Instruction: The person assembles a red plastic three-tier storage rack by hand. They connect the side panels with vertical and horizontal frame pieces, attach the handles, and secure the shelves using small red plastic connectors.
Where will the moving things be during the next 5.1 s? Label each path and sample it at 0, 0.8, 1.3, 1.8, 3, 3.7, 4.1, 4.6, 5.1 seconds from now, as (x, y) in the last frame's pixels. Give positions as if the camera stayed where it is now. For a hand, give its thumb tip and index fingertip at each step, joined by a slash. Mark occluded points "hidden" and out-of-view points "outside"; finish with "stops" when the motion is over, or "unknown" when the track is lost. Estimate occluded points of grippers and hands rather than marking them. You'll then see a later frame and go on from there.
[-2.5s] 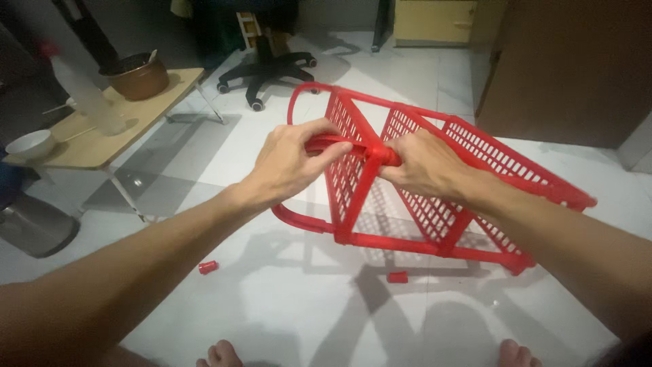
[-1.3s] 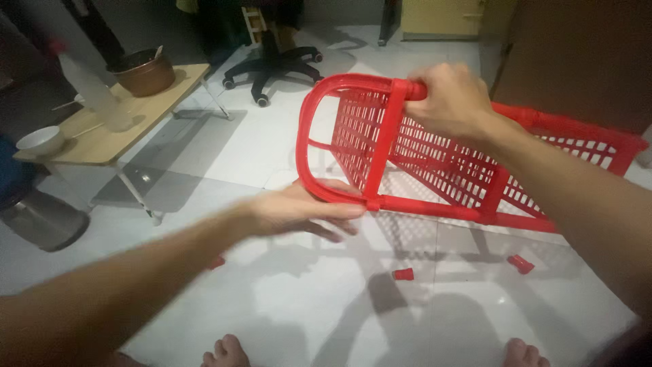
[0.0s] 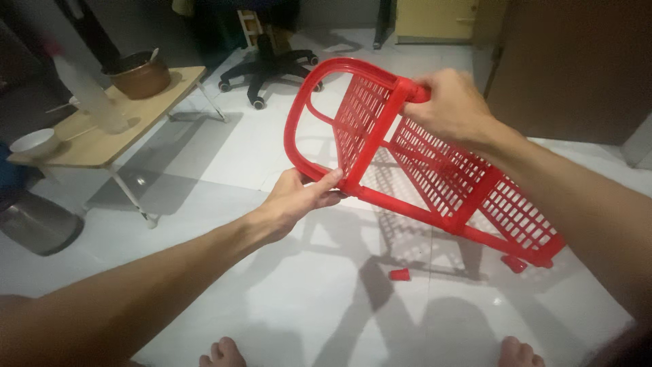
red plastic three-tier rack: (423, 163) (446, 117) (441, 118) (437, 125) (400, 136) (352, 171) (346, 173) (355, 175) (340, 176)
small red plastic foot cap: (399, 274) (399, 274) (399, 274) (399, 274) (399, 274) (408, 279) (426, 286) (463, 227) (503, 133)
left hand: (339, 171)/(343, 179) (351, 149)/(363, 155) (346, 160)/(353, 166) (341, 161)/(349, 165) (305, 121)/(312, 127) (197, 142)/(202, 153) (149, 123)/(137, 140) (405, 128)/(392, 94) (389, 147)/(354, 134)
right hand: (399, 107)/(405, 95) (389, 176)/(394, 160) (386, 167)/(396, 166) (385, 170)/(384, 169) (473, 105)/(477, 100) (421, 300)/(407, 296) (431, 290)/(430, 291) (463, 233)/(462, 225) (481, 143)/(479, 141)

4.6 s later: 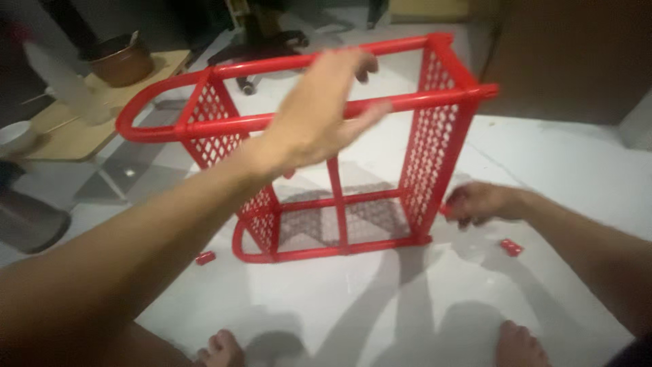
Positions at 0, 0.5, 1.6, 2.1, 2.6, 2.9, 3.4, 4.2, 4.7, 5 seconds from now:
red plastic three-tier rack: (331, 158) (315, 160) (308, 170) (306, 168) (310, 165) (313, 165) (341, 175) (342, 172) (308, 187) (286, 190)
small red plastic foot cap: (447, 211) (477, 110) (454, 129) (462, 125) (458, 124) (451, 147) (461, 173) (437, 210) (406, 268) (411, 272)
small red plastic foot cap: (510, 247) (510, 247) (510, 247) (510, 247) (510, 247) (510, 247) (501, 259) (491, 271) (417, 109) (426, 82)
left hand: (382, 108)/(367, 70) (369, 129)/(334, 116) (377, 143)/(332, 136) (375, 138)/(326, 138) (376, 139)/(328, 136) (348, 117)/(313, 143) (400, 107)/(390, 73) (436, 109)/(395, 111) (413, 128)/(366, 132) (386, 128)/(338, 132)
right hand: (450, 217)/(450, 208) (465, 123)/(465, 122) (442, 150)/(452, 142) (450, 156)/(461, 142) (434, 151)/(453, 152) (487, 133)/(485, 156) (510, 254)/(506, 238) (484, 270)/(495, 278) (400, 117)/(403, 119) (412, 92)/(405, 98)

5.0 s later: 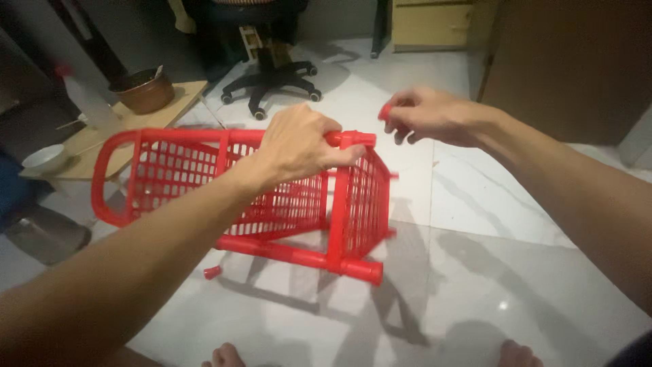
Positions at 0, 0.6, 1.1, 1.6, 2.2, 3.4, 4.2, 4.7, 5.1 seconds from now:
red plastic three-tier rack: (270, 204) (254, 206) (252, 209) (254, 205) (255, 213) (308, 121) (326, 155) (324, 173) (331, 172)
small red plastic foot cap: (364, 271) (384, 260) (373, 272) (367, 277) (390, 281) (362, 217) (385, 235) (389, 246) (380, 243)
small red plastic foot cap: (387, 111) (381, 163) (362, 186) (357, 193) (357, 179) (367, 131) (401, 158) (404, 174) (396, 184)
left hand: (361, 149)/(322, 153) (375, 183)/(330, 176) (363, 224)/(327, 199) (356, 240)/(326, 203) (365, 235)/(348, 191) (219, 299)/(210, 277) (308, 246)/(294, 237) (330, 250)/(312, 233) (350, 244)/(339, 227)
right hand: (388, 117)/(384, 122) (388, 176)/(391, 183) (375, 203)/(377, 199) (369, 209)/(380, 198) (359, 192)/(366, 171) (397, 133)/(401, 135) (387, 168)/(390, 163) (392, 172)/(394, 167) (398, 165)/(400, 160)

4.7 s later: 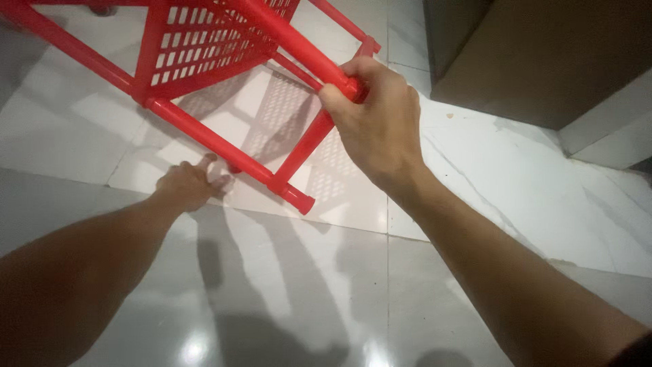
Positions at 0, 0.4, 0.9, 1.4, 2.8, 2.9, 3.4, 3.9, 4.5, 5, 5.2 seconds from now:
red plastic three-tier rack: (219, 56) (232, 60) (222, 48) outside (227, 33) (217, 42) (230, 44) (218, 62) (218, 81) (291, 110) (295, 106)
small red plastic foot cap: (298, 200) (287, 193) (281, 187) (260, 144) outside outside outside (399, 68) (408, 125) (443, 133) (453, 134)
small red plastic foot cap: (356, 90) (371, 86) (366, 80) outside (396, 66) (393, 104) (409, 128) hidden hidden (398, 217) (407, 213)
small red plastic foot cap: (233, 168) (235, 175) (236, 182) (13, 185) hidden hidden hidden hidden hidden hidden hidden
left hand: (227, 177)/(208, 150) (256, 175)/(247, 150) (263, 190)/(253, 185) (242, 179)/(244, 182) outside outside outside (324, 45)/(310, 31) (345, 94)/(316, 77) (176, 5)/(164, 12) outside/(122, 52)
right hand: (331, 91)/(337, 85) (343, 83)/(348, 77) (340, 83)/(342, 75) outside/(350, 3) outside/(366, 22) (381, 37)/(362, 64) (403, 142)/(381, 130) (345, 66)/(327, 71) (375, 88)/(363, 105) (412, 98)/(399, 110) (426, 101)/(406, 113)

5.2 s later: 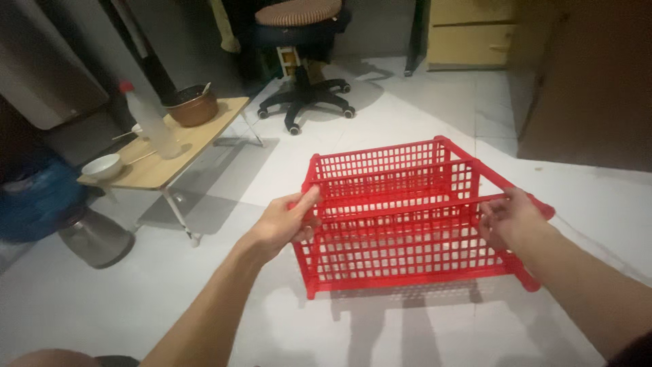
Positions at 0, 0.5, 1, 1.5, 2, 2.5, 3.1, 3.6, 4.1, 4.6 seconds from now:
red plastic three-tier rack: (407, 214) (409, 216) (410, 216) (425, 215) (437, 211) (444, 209) (452, 210) stops
small red plastic foot cap: (544, 210) (551, 197) (549, 198) (560, 188) (576, 202) (582, 192) (591, 200) (592, 205) hidden hidden
small red plastic foot cap: (309, 191) (295, 230) (302, 227) (317, 233) (326, 230) (327, 235) (329, 237) (332, 232) (336, 226) (332, 227)
left hand: (317, 192)/(323, 212) (293, 212)/(296, 241) (304, 222)/(305, 238) (318, 217)/(321, 236) (329, 213)/(338, 238) (332, 223)/(333, 232) (333, 230)/(336, 236) (335, 230)/(337, 235) (338, 227)/(334, 228) (321, 227)/(314, 251)
right hand: (509, 191)/(496, 202) (513, 184)/(506, 192) (502, 180)/(488, 194) (363, 214)/(365, 193) (373, 214)/(374, 214) (375, 213)/(378, 221) (375, 208)/(373, 206) (373, 212)/(374, 208) (371, 214)/(372, 216) (376, 210)/(376, 217)

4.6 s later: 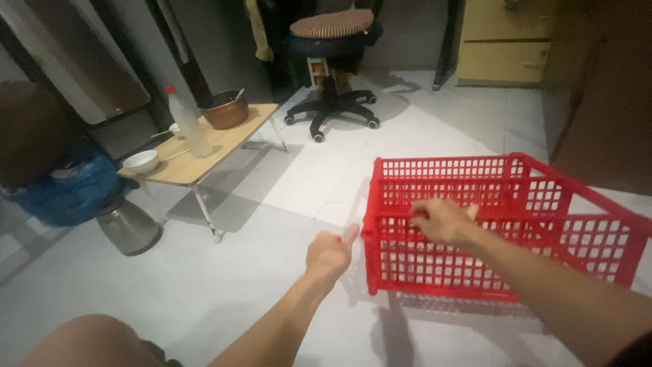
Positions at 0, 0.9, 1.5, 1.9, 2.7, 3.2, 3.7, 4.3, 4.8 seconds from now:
red plastic three-tier rack: (494, 226) (492, 223) (491, 225) (492, 229) (493, 225) (479, 236) (450, 221) (452, 205) (438, 208)
small red plastic foot cap: hidden outside outside outside outside outside (514, 354) (547, 359) (536, 316)
small red plastic foot cap: hidden (359, 261) (358, 259) (359, 261) (353, 269) (348, 275) hidden hidden (346, 305)
small red plastic foot cap: (367, 233) (370, 201) (369, 204) (378, 218) (381, 203) (374, 220) (360, 237) hidden hidden
left hand: (356, 233)/(346, 256) (368, 264)/(365, 272) (363, 266)/(364, 273) (366, 266)/(355, 258) (339, 239)/(353, 252) (350, 203)/(358, 220) (393, 177)/(378, 186) (336, 234)/(333, 245) (336, 233)/(327, 232)
right hand: (414, 220)/(412, 228) (418, 198)/(418, 195) (416, 200)/(413, 200) (424, 214)/(422, 212) (430, 205)/(427, 205) (422, 223)/(421, 223) (421, 249)/(414, 233) (523, 208)/(503, 212) (502, 232)/(486, 227)

